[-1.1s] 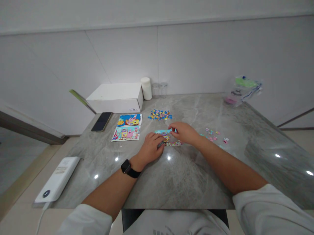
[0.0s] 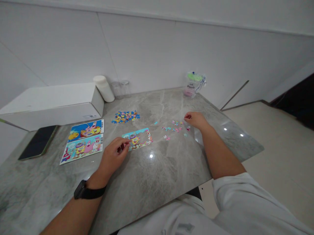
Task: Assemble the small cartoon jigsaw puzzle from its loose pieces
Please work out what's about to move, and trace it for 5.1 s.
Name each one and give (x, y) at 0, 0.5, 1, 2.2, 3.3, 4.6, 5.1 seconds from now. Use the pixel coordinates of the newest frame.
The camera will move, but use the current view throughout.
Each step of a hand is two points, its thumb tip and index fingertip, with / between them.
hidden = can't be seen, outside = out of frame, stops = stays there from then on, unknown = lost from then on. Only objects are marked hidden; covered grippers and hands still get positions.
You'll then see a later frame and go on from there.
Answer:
white and pink puzzle piece: hidden hidden hidden (156, 125) (142, 138) (146, 138) (147, 138)
left hand: (129, 145)/(131, 143) (129, 144)/(131, 142) (128, 144)/(130, 141) (129, 145)/(132, 143) (140, 141)/(140, 139) (147, 144)/(145, 141) (147, 144)/(146, 140)
right hand: (185, 119)/(185, 119) (191, 128)/(189, 126) (188, 125)/(187, 124) (155, 127)/(157, 126) (145, 140)/(145, 137) (149, 138)/(147, 139) (149, 138)/(147, 138)

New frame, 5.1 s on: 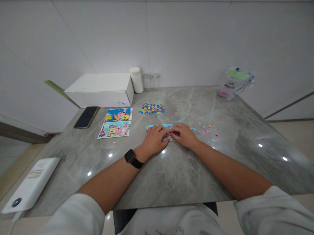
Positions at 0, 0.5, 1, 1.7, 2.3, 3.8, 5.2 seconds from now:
pale turquoise puzzle piece: (213, 140) (213, 140) (213, 140) (213, 140) (213, 140) (213, 140) (158, 118)
left hand: (168, 140)/(168, 135) (169, 140)/(170, 137) (170, 141)/(172, 139) (169, 141)/(172, 139) (169, 141)/(171, 140) (167, 135)/(171, 131) (158, 121)/(157, 121)
right hand: (171, 134)/(169, 134) (174, 131)/(171, 130) (174, 132)/(171, 132) (173, 133)/(170, 132) (174, 133)/(170, 131) (216, 141)/(212, 138) (159, 118)/(159, 116)

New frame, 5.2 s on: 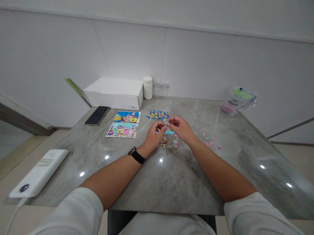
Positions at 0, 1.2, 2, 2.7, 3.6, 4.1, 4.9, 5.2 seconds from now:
pale turquoise puzzle piece: (167, 123) (165, 128) (159, 132) (156, 135) stops
left hand: (166, 127)/(165, 126) (163, 128)/(161, 131) (155, 126)/(156, 127) (154, 126)/(155, 127) (154, 132)/(153, 130) (154, 132)/(154, 131) (153, 123)/(153, 122) (152, 136)/(153, 135)
right hand: (167, 124)/(167, 122) (167, 131)/(163, 128) (162, 135)/(159, 133) (157, 136)/(156, 135) (161, 137)/(158, 136) (161, 137)/(157, 136) (195, 119)/(191, 116) (202, 131)/(198, 129)

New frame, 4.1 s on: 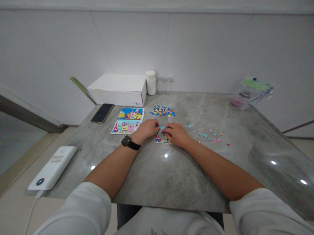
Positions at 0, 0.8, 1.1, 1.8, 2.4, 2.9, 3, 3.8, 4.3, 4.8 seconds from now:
turquoise puzzle piece: (191, 126) (191, 126) (191, 126) (191, 126) (191, 126) (191, 126) (191, 126) (192, 126) (167, 124) (160, 130)
left hand: (159, 129)/(158, 127) (157, 120)/(158, 119) (157, 133)/(157, 132) (158, 141)/(159, 132) (160, 142)/(161, 132) (160, 138)/(161, 130) (160, 137)/(161, 129) (159, 134)/(161, 126) (157, 132)/(159, 127) (157, 132)/(157, 134)
right hand: (165, 134)/(162, 133) (202, 114)/(198, 111) (209, 127)/(205, 125) (184, 142)/(180, 134) (185, 143)/(181, 134) (195, 132)/(192, 128) (198, 130)/(195, 127) (194, 128)/(192, 128) (168, 125)/(168, 125) (161, 128)/(160, 129)

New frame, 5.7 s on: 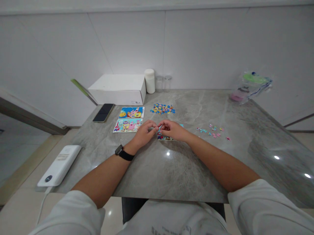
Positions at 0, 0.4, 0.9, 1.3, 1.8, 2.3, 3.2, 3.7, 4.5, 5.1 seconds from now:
turquoise puzzle piece: (159, 128) (168, 121) (168, 124) (166, 128) (165, 132) stops
left hand: (157, 127)/(157, 130) (156, 127)/(158, 126) (159, 131)/(161, 130) (159, 134)/(162, 134) (160, 138)/(163, 137) (162, 140)/(163, 140) (162, 141)/(164, 141) (162, 141)/(164, 141) (162, 135)/(164, 134) (160, 133)/(163, 132)
right hand: (159, 133)/(158, 128) (168, 124)/(167, 121) (169, 126)/(168, 126) (167, 129)/(166, 129) (167, 133)/(165, 133) (166, 133)/(164, 134) (165, 133)/(164, 133) (172, 121)/(170, 122) (204, 128)/(201, 128) (202, 139)/(199, 139)

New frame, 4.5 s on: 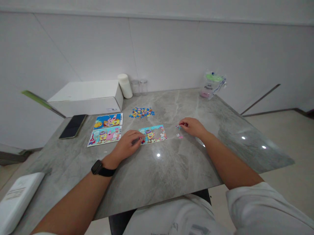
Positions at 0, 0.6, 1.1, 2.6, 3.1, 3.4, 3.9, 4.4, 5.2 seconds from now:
pink and blue puzzle piece: hidden hidden hidden (183, 132) (171, 124) (161, 119) (157, 128) (157, 128) (161, 130)
left hand: (142, 139)/(145, 138) (141, 138)/(143, 136) (141, 138)/(144, 136) (141, 138)/(144, 136) (144, 136)/(148, 134) (152, 125)/(152, 124) (157, 132)/(156, 128) (158, 132)/(156, 130) (161, 143)/(163, 141)
right hand: (181, 125)/(179, 125) (181, 136)/(178, 135) (180, 131)/(180, 131) (186, 135)/(184, 135) (171, 126)/(171, 126) (161, 120)/(163, 118) (158, 130)/(159, 128) (158, 131)/(157, 127) (162, 131)/(160, 131)

